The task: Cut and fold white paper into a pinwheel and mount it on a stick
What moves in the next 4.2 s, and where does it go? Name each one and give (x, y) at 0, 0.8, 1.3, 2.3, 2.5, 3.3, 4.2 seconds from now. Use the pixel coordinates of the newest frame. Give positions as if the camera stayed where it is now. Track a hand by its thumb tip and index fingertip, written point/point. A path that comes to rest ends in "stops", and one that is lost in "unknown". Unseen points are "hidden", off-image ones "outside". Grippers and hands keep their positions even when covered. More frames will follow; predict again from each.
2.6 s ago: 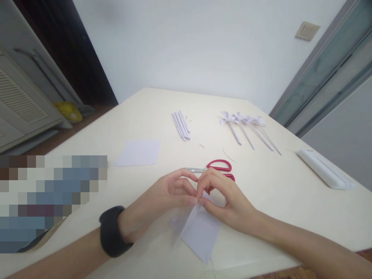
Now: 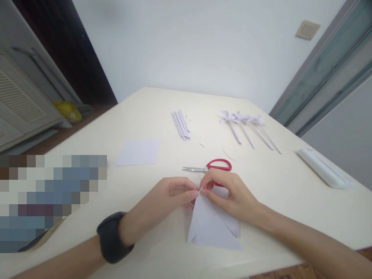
white paper square with diagonal slits: (213, 219) (205, 230) (207, 228) (208, 231) (206, 229) (213, 229) (215, 225)
left hand: (200, 192)/(202, 199) (199, 189)/(199, 199) (198, 192)/(197, 197) (204, 198)/(200, 198) (203, 201)/(199, 193) (203, 202)/(201, 191) (203, 198)/(198, 189)
right hand: (205, 192)/(203, 194) (210, 192)/(201, 197) (207, 197)/(197, 194) (203, 199)/(209, 202) (203, 200)/(208, 203) (203, 200)/(205, 202) (204, 198)/(203, 197)

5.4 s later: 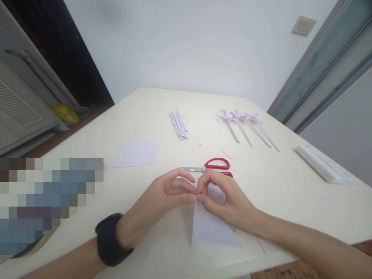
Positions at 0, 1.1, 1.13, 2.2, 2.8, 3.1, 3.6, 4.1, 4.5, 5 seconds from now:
white paper square with diagonal slits: (210, 223) (202, 220) (201, 221) (199, 214) (206, 224) (204, 226) (203, 222) (203, 225) stops
left hand: (199, 196)/(194, 184) (189, 189)/(193, 185) (189, 188)/(192, 184) (191, 194)/(197, 191) (196, 194)/(199, 199) (196, 190)/(199, 196) (194, 190)/(194, 185) (195, 189)/(194, 182) (197, 195)/(196, 184) (195, 194)/(196, 198)
right hand: (202, 199)/(201, 196) (210, 175)/(208, 174) (210, 175)/(207, 175) (206, 185)/(202, 177) (203, 192)/(198, 192) (206, 190)/(194, 193) (209, 188)/(193, 190) (206, 189)/(193, 191) (199, 198)/(199, 195) (198, 196)/(202, 198)

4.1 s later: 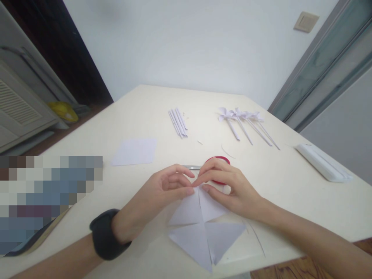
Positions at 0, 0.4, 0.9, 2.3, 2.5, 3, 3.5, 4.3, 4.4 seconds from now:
left hand: (196, 187)/(195, 179) (198, 192)/(196, 182) (196, 192)/(196, 196) (198, 195)/(194, 190) (199, 193)/(194, 189) (200, 193)/(193, 187) (200, 193)/(192, 189) (198, 195)/(194, 187) (200, 200)/(194, 190)
right hand: (207, 187)/(194, 189) (200, 196)/(199, 193) (199, 193)/(202, 195) (200, 193)/(199, 195) (202, 192)/(199, 193) (201, 196)/(200, 197) (201, 197)/(202, 194) stops

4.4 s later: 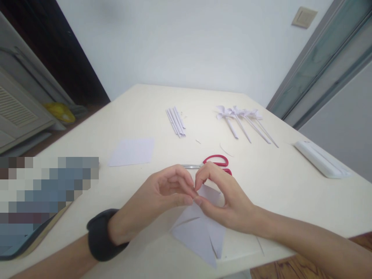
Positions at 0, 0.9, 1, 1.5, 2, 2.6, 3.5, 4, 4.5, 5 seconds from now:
white paper square with diagonal slits: (201, 221) (200, 217) (199, 212) (192, 195) (199, 208) (197, 203) (186, 224) (186, 218) (187, 220) (185, 223)
left hand: (198, 199)/(192, 190) (191, 187)/(172, 190) (187, 181)/(169, 185) (176, 161)/(186, 170) (193, 189)/(198, 187) (192, 183)/(194, 189) (200, 194)/(202, 193) (197, 190)/(197, 193) (194, 192)/(195, 190) (189, 190)/(193, 193)
right hand: (200, 199)/(199, 192) (204, 185)/(201, 178) (203, 184)/(200, 175) (206, 175)/(205, 177) (200, 183)/(201, 178) (205, 172)/(202, 175) (198, 191)/(196, 193) (200, 190)/(198, 191) (201, 191)/(199, 191) (200, 194)/(201, 193)

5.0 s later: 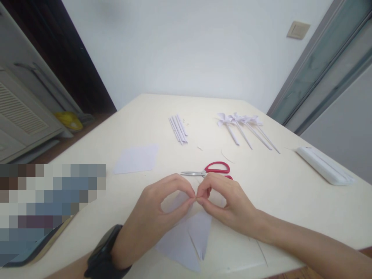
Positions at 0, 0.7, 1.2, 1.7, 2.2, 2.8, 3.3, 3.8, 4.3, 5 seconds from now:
white paper square with diagonal slits: (187, 230) (189, 226) (187, 223) (185, 218) (183, 217) (185, 217) (194, 223) (186, 226) (189, 225) (189, 218)
red-handled scissors: (209, 171) (209, 171) (209, 171) (208, 174) (209, 173) (205, 185) (202, 186) (201, 189) (202, 190) (208, 183)
left hand: (190, 197)/(195, 201) (191, 197)/(195, 199) (190, 193)/(194, 196) (186, 187)/(187, 190) (183, 180)/(184, 184) (182, 183)/(183, 186) (184, 189)/(182, 191) (185, 188)/(183, 190) (187, 193)/(184, 194) (184, 185)/(184, 188)
right hand: (202, 201)/(202, 200) (203, 200)/(201, 200) (201, 198)/(200, 198) (216, 178)/(211, 177) (219, 178)/(220, 176) (203, 201)/(210, 182) (207, 199)/(206, 183) (209, 197)/(206, 184) (206, 197)/(206, 184) (205, 196)/(213, 181)

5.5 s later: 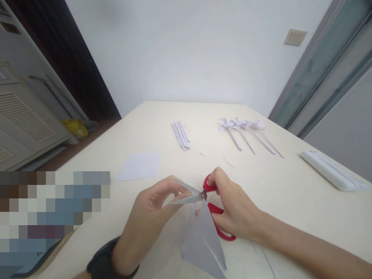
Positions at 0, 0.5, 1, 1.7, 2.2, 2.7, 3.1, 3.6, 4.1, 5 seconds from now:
white paper square with diagonal slits: (199, 236) (187, 232) (195, 235) (190, 235) (192, 230) (188, 216) (186, 206) (188, 196) (186, 201) (188, 204)
red-handled scissors: (206, 197) (206, 198) (206, 197) (206, 199) (208, 195) (215, 182) (214, 193) (221, 174) (219, 177) (216, 184)
left hand: (190, 199)/(188, 202) (190, 197)/(190, 199) (190, 200)/(187, 202) (191, 199)/(188, 201) (189, 194)/(188, 197) (182, 184)/(181, 188) (179, 177)/(178, 179) (175, 174)/(174, 177) (176, 176)/(175, 179) (180, 176)/(178, 179)
right hand: (211, 208)/(209, 191) (204, 208)/(213, 192) (212, 207)/(211, 191) (204, 207)/(212, 193) (206, 203)/(215, 190) (207, 205)/(216, 189) (205, 207)/(212, 192) (212, 181)/(215, 181) (214, 189)/(214, 182) (210, 197)/(214, 184)

